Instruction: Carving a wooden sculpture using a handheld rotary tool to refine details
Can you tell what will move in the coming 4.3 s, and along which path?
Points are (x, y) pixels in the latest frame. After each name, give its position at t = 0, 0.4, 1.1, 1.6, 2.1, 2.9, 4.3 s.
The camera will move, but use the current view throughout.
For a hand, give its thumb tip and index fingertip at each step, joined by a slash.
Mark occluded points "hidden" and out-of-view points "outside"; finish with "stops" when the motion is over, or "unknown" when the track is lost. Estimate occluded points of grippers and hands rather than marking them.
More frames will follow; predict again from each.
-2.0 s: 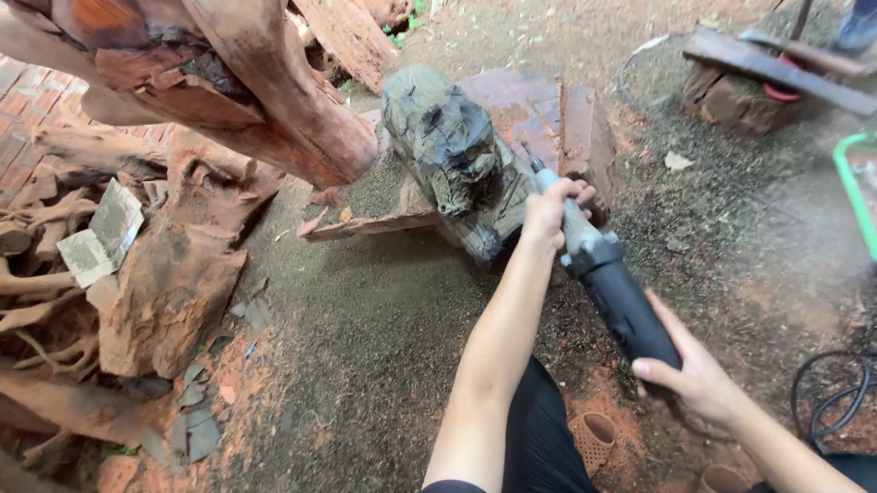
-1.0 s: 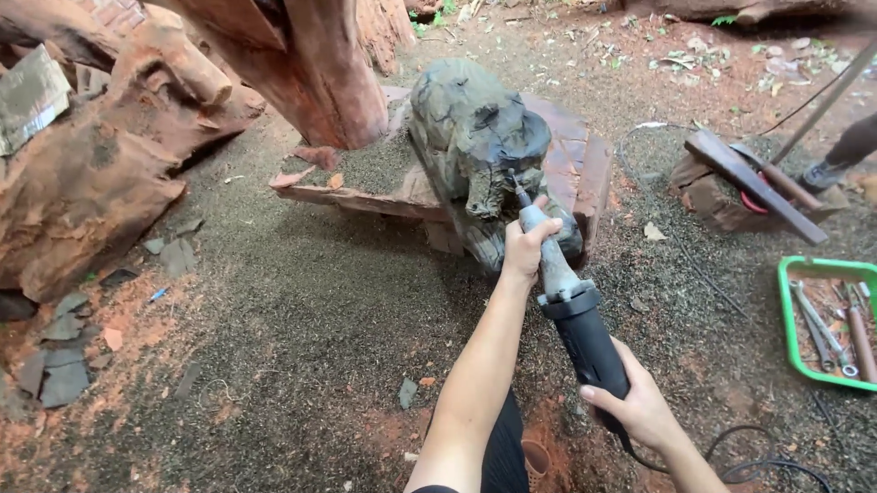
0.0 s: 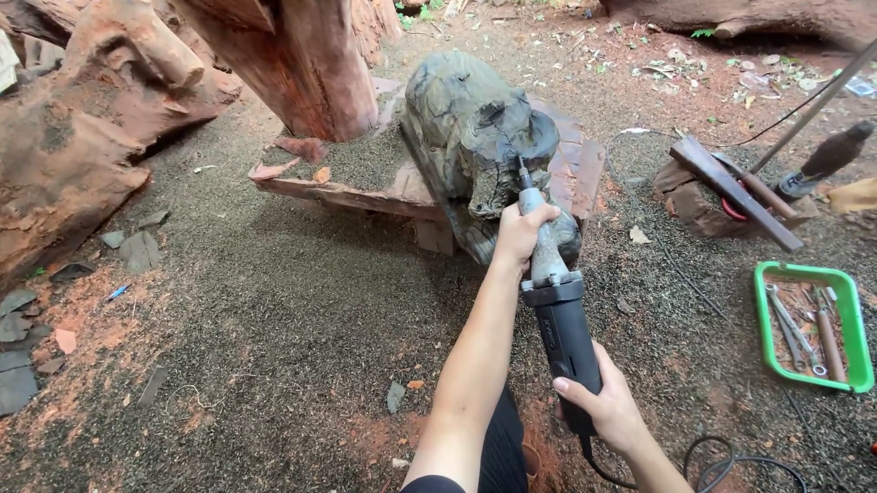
black and silver rotary grinder: (554, 293) (559, 294) (562, 300) (607, 343) (618, 337) (637, 390) (788, 388)
dark gray-green wooden sculpture: (484, 147) (484, 147) (484, 147) (484, 147) (484, 147) (484, 147) (499, 188)
left hand: (550, 211)/(551, 205) (554, 214)/(551, 200) (557, 218)/(553, 205) (649, 263)/(628, 253) (600, 264)/(609, 250) (674, 316)/(675, 309) (534, 191)/(507, 160)
right hand: (562, 385)/(566, 339) (565, 389)/(570, 340) (570, 392)/(576, 341) (583, 398)/(577, 385) (663, 446)/(652, 367) (623, 451)/(608, 442) (764, 460)/(716, 426)

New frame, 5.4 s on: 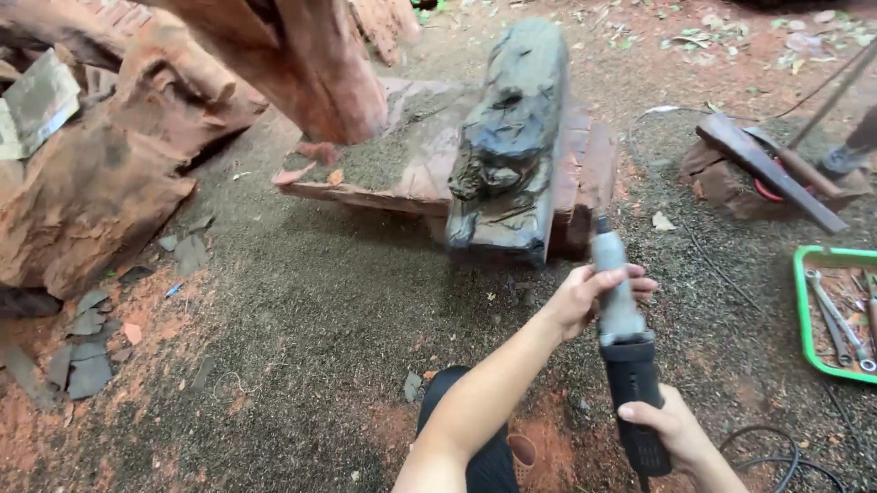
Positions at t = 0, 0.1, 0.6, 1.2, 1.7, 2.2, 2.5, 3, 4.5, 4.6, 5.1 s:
black and silver rotary grinder: (628, 349) (601, 355) (569, 280) (570, 273) (572, 267) (567, 266) (560, 265) (552, 261) (559, 277) stops
left hand: (621, 279)/(632, 273) (600, 273)/(609, 276) (533, 220)/(546, 204) (532, 216)/(541, 203) (526, 205)/(531, 202) (522, 207)/(529, 196) (518, 209)/(529, 195) (509, 207)/(530, 192) (526, 219)/(536, 194) stops
right hand: (628, 414)/(623, 405) (615, 416)/(613, 404) (631, 373)/(630, 307) (633, 362)/(631, 297) (640, 358)/(636, 289) (634, 357)/(630, 287) (622, 359)/(621, 290) (602, 355)/(609, 287) (600, 372)/(612, 306) stops

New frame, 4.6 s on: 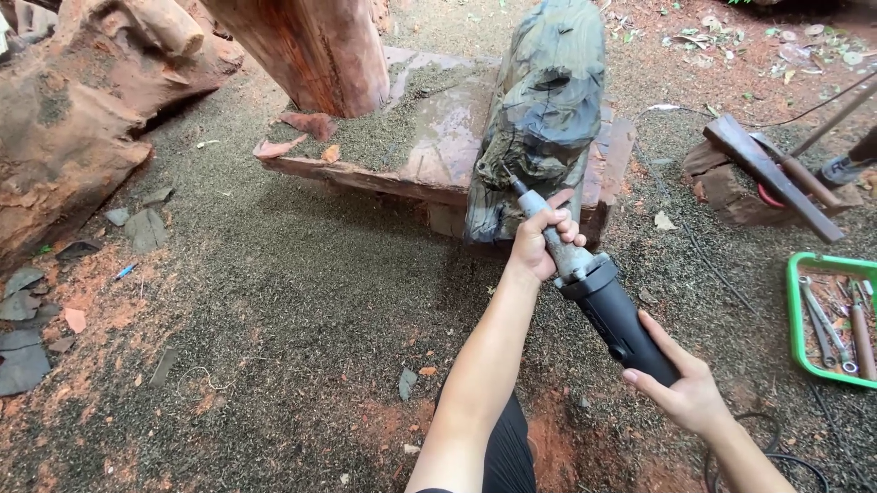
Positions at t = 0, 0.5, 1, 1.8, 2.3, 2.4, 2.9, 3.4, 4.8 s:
black and silver rotary grinder: (589, 279) (588, 282) (586, 281) (614, 279) (614, 273) (612, 271) (606, 270) (619, 271) (619, 276)
left hand: (560, 214)/(571, 189) (567, 216)/(565, 187) (566, 214)/(571, 191) (572, 213)/(573, 198) (563, 214)/(571, 197) (560, 211)/(570, 197) (556, 208)/(570, 198) (575, 208)/(579, 196) (578, 208)/(581, 210)
right hand: (626, 379)/(641, 311) (621, 383)/(639, 317) (615, 384)/(635, 317) (692, 382)/(686, 311) (698, 366)/(694, 301) (696, 365)/(691, 299) (687, 367)/(684, 302) (702, 370)/(699, 306) (705, 390)/(703, 312)

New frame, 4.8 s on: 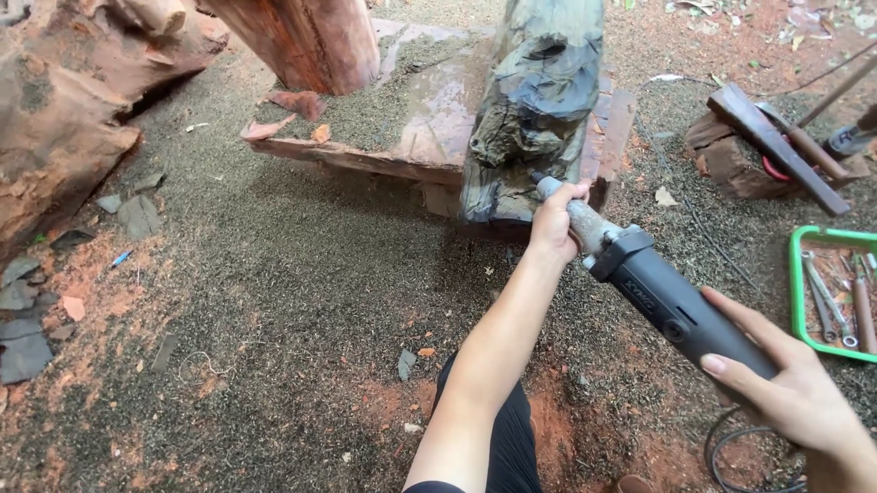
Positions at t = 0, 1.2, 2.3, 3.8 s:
black and silver rotary grinder: (621, 255) (599, 244) (605, 255) (606, 270)
right hand: (708, 367)/(707, 289) (679, 364)/(670, 279) (677, 382)/(677, 302) (665, 394)/(668, 325)

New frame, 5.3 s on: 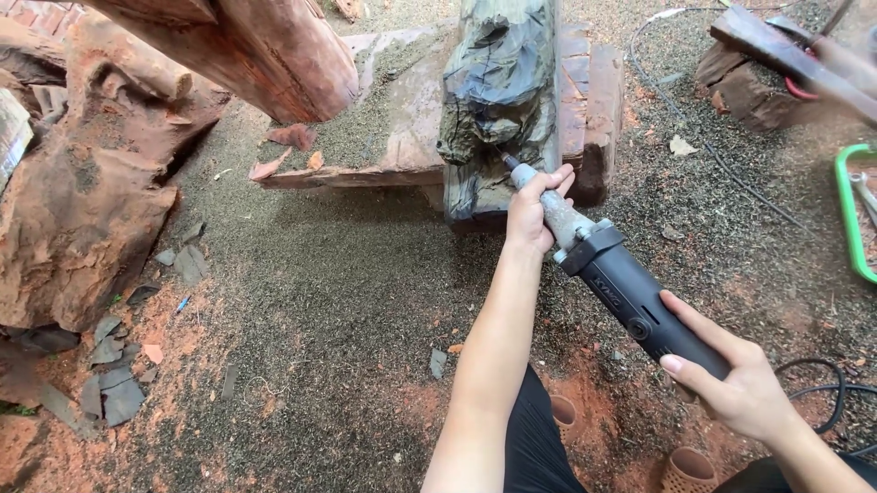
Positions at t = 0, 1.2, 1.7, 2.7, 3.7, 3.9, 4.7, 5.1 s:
black and silver rotary grinder: (592, 249) (588, 249) (601, 254) (600, 251) (651, 254) (636, 232) stops
left hand: (552, 180)/(561, 171) (549, 179)/(559, 169) (561, 181)/(567, 165) (559, 179)/(568, 167) (592, 175)/(592, 149) (574, 166)/(566, 142) (579, 167)/(565, 141) (580, 164)/(560, 133)
right hand: (668, 367)/(662, 296) (659, 361)/(661, 292) (675, 371)/(675, 300) (674, 368)/(674, 299) (741, 354)/(746, 273) (727, 320)/(730, 256) stops

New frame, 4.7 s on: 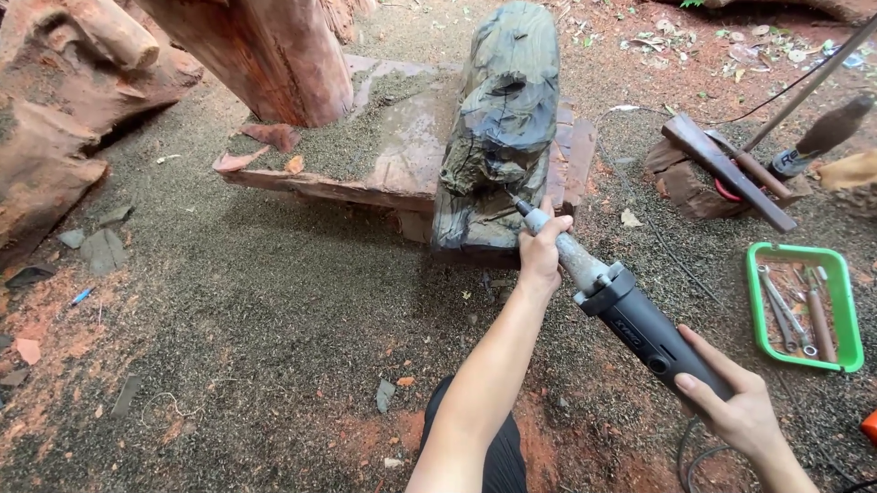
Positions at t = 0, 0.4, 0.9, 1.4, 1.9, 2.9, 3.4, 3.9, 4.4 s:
black and silver rotary grinder: (607, 290) (610, 291) (607, 288) (607, 287) (601, 290) (560, 312) (561, 323) (566, 325) (584, 309)
left hand: (565, 223)/(549, 198) (567, 220)/(548, 189) (563, 215)/(552, 193) (561, 213)/(559, 199) (560, 217)/(562, 206) (520, 244)/(527, 234) (520, 252)/(526, 243) (532, 249)/(534, 240) (533, 244)/(544, 222)
right hand: (678, 384)/(681, 329) (679, 383)/(682, 326) (727, 373)/(725, 317) (705, 371)/(704, 317) (671, 388)/(672, 332) outside/(508, 446) outside/(519, 456) (644, 398)/(654, 324) (680, 397)/(664, 340)

